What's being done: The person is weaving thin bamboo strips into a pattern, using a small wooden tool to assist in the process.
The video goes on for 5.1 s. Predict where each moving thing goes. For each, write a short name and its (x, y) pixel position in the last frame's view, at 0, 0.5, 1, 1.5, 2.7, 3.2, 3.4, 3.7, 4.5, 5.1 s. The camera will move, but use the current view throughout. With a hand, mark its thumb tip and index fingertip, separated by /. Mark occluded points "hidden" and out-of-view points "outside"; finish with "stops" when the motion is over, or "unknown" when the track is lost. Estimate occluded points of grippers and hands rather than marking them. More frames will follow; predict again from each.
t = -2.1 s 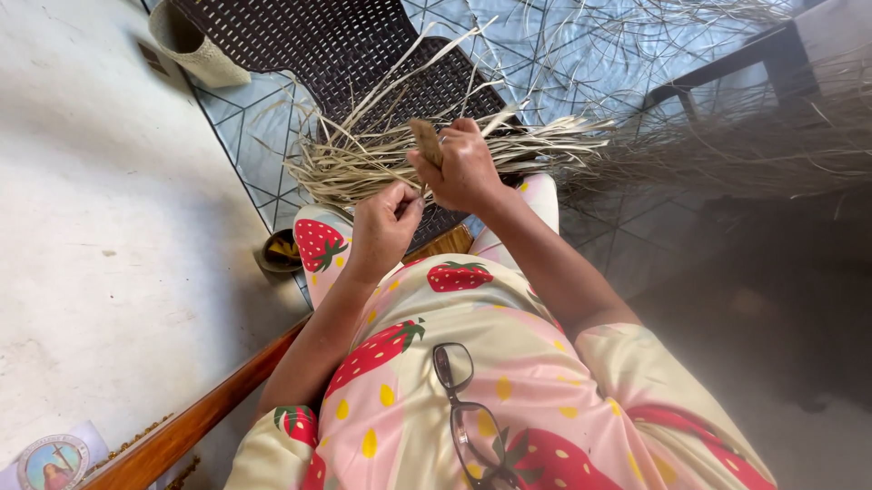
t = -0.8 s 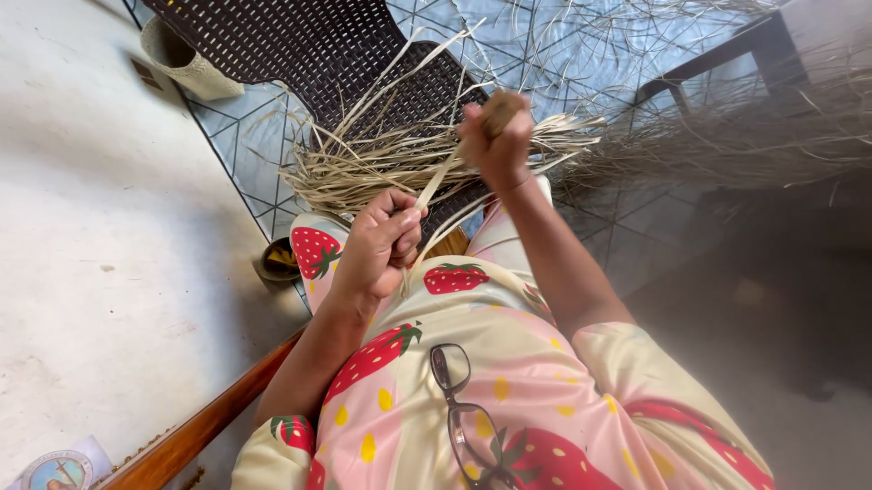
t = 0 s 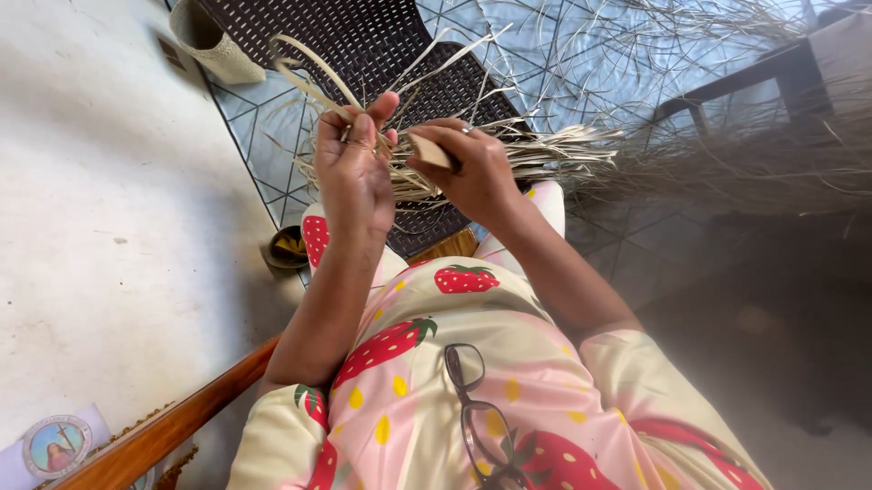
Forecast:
small flat wooden tool: (436, 154) (439, 185) (512, 204) (430, 185) (433, 206) (443, 250) (463, 233) (591, 166) (444, 259) (551, 231)
small bunch of bamboo strips: (375, 133) (378, 160) (392, 165) (390, 166) (396, 191) (283, 194) (273, 194) (315, 157) (402, 202) (381, 183)
left hand: (362, 117)/(358, 117) (363, 127)/(367, 113) (283, 104)/(291, 97) (385, 152)/(392, 144) (388, 177)/(398, 184) (145, 122)/(160, 111) unknown
right hand: (410, 160)/(410, 136) (425, 199)/(424, 205) (507, 215)/(504, 229) (397, 191)/(397, 175) (406, 214)/(408, 197) (430, 262)/(422, 266) (459, 248)/(445, 250) (579, 170)/(578, 166) (458, 254)/(444, 247) (541, 238)/(553, 252)

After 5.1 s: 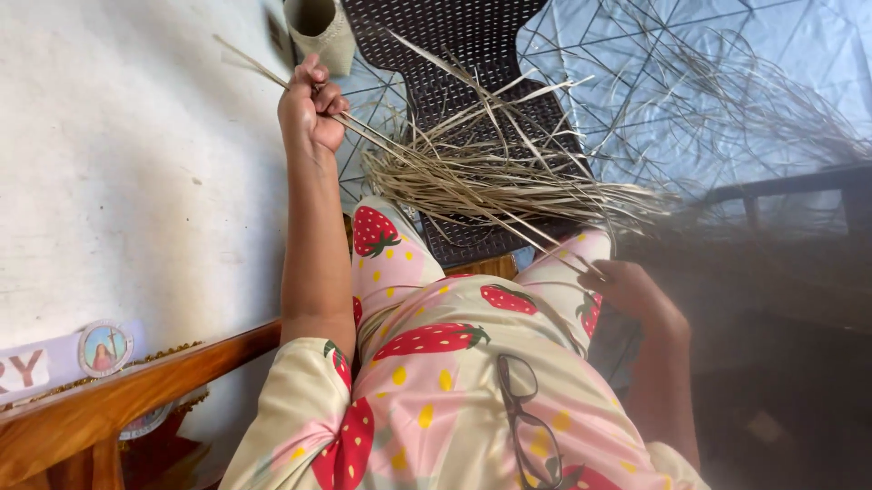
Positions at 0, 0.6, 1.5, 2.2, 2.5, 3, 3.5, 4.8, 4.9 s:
small flat wooden tool: (597, 274) (619, 273) (633, 298) (645, 317) (696, 323) (549, 233) (702, 185) (453, 200) (480, 185)
small bunch of bamboo strips: (450, 188) (450, 186) (449, 194) (448, 203) (422, 197) (517, 207) (522, 173) outside (455, 57)
large bundle of bamboo strips: (497, 188) (497, 188) (497, 188) (497, 188) (497, 188) (497, 188) (497, 188) (491, 240) (496, 242)
left hand: (308, 65)/(316, 54) (290, 79)/(294, 61) (296, 87)/(284, 50) (218, 60)/(210, 27) (69, 25)/(84, 12) (517, 220)/(528, 166) (380, 174)/(388, 179) (476, 9)/outside (463, 71)/(468, 65)
right hand: (585, 278)/(594, 294) (610, 283)/(616, 263) (630, 305)/(635, 301) (642, 323)/(643, 317) (673, 323)/(672, 325) (530, 233)/(532, 231) (660, 180)/(669, 177) (457, 211)/(440, 182) (469, 190)/(472, 170)

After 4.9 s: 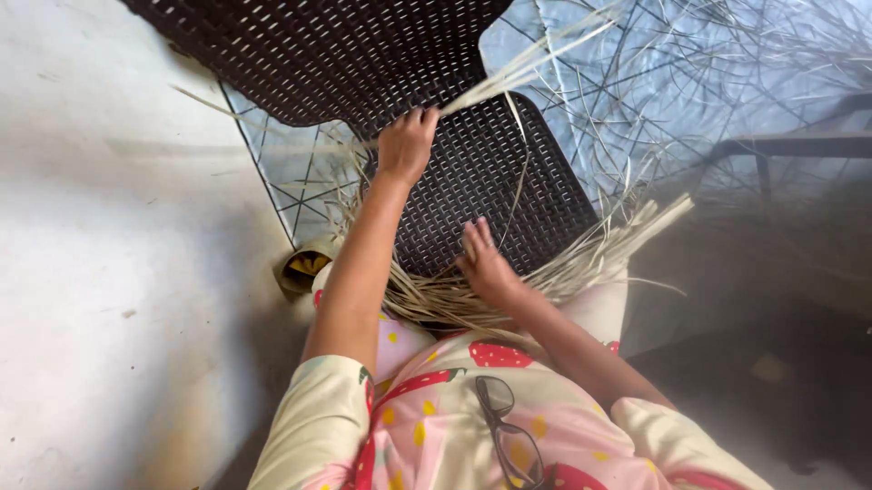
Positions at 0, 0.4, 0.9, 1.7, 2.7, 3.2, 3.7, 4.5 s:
small flat wooden tool: (470, 253) (561, 231) (619, 262) (465, 328) (720, 309) (796, 412) (790, 441) (782, 480)
small bunch of bamboo strips: (416, 125) (412, 146) (410, 123) (396, 160) stops
large bundle of bamboo strips: (497, 299) (489, 289) (491, 288) (488, 277) stops
small bunch of bamboo strips: hidden hidden hidden hidden (453, 373) (552, 354) (553, 320) (560, 324)
left hand: (427, 119)/(432, 110) (417, 149)/(416, 149) (404, 126)/(414, 116) (425, 310)/(447, 306) (135, 485)/(149, 438) outside (226, 390)/(227, 377) (377, 257)/(380, 259)
right hand: (459, 264)/(458, 233) (544, 218)/(574, 200) (625, 238)/(633, 232) (478, 346)/(482, 328) (765, 292)/(749, 269) (789, 398)/(832, 366) (825, 277)/(792, 251) (623, 397)/(628, 381)

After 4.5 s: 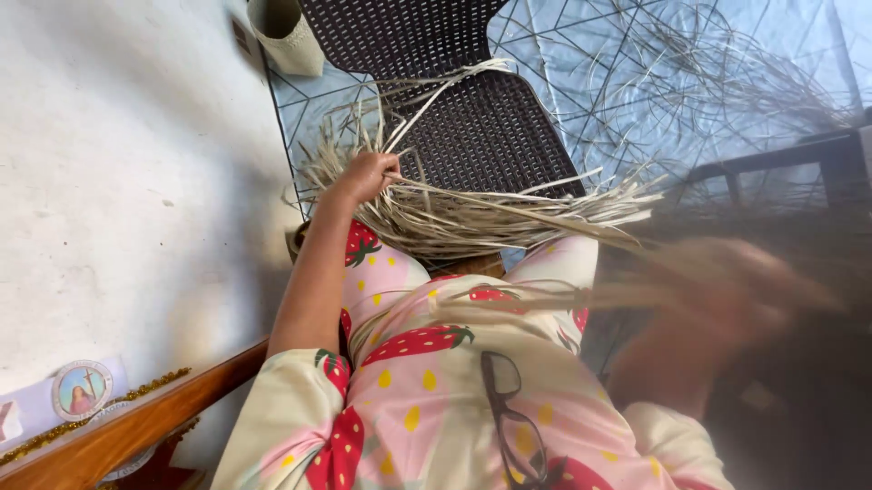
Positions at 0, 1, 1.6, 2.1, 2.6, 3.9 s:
small flat wooden tool: (722, 293) (426, 214) (592, 213) (610, 170) (652, 66) (484, 231)
large bundle of bamboo strips: (484, 222) (470, 229) (460, 223) (470, 219) stops
small bunch of bamboo strips: (545, 218) (416, 201) (473, 201) (576, 172) (514, 124) (439, 223)
left hand: (392, 179)/(394, 181) (397, 184)/(401, 184) (396, 192)/(392, 191) (386, 191)/(386, 190) (225, 170)/(234, 164) (434, 222)/(438, 193)
right hand: (593, 248)/(597, 230) (405, 231)/(424, 199) (537, 223)/(545, 215) (823, 136)/(839, 132) (720, 37)/(711, 45) (449, 216)/(447, 221)

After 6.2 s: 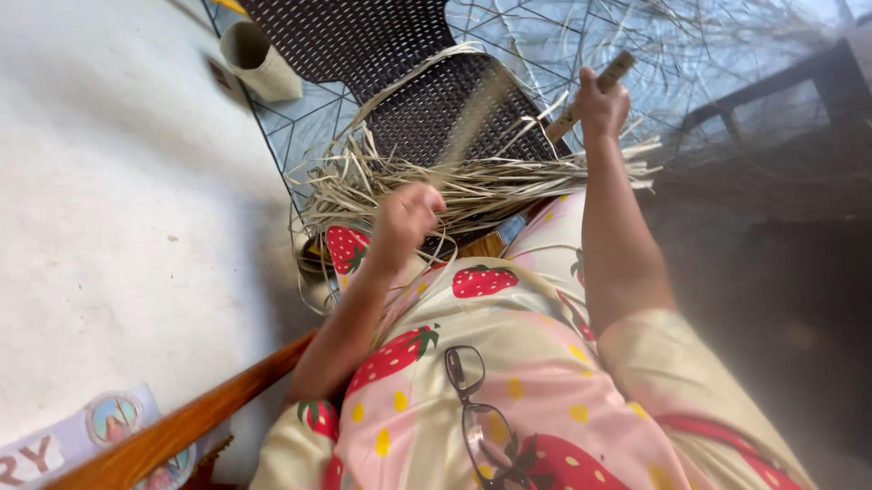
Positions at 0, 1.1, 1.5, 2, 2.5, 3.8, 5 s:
small flat wooden tool: (590, 97) (493, 113) (444, 141) (538, 127) (444, 164) (449, 164) (452, 188)
small bunch of bamboo strips: (447, 163) (427, 171) (448, 181) (431, 158) (446, 183) (442, 187) (437, 182)
left hand: (433, 212)/(446, 218) (415, 196)/(417, 200) (445, 192)/(445, 206) (424, 181)/(430, 183) (443, 200)/(436, 198) (442, 200)/(436, 204) (429, 193)/(425, 207)
right hand: (579, 69)/(580, 90) (473, 111)/(471, 110) (435, 151)/(455, 161) (514, 116)/(524, 103) (429, 173)/(445, 171) (428, 174)/(446, 173) (454, 190)/(440, 173)

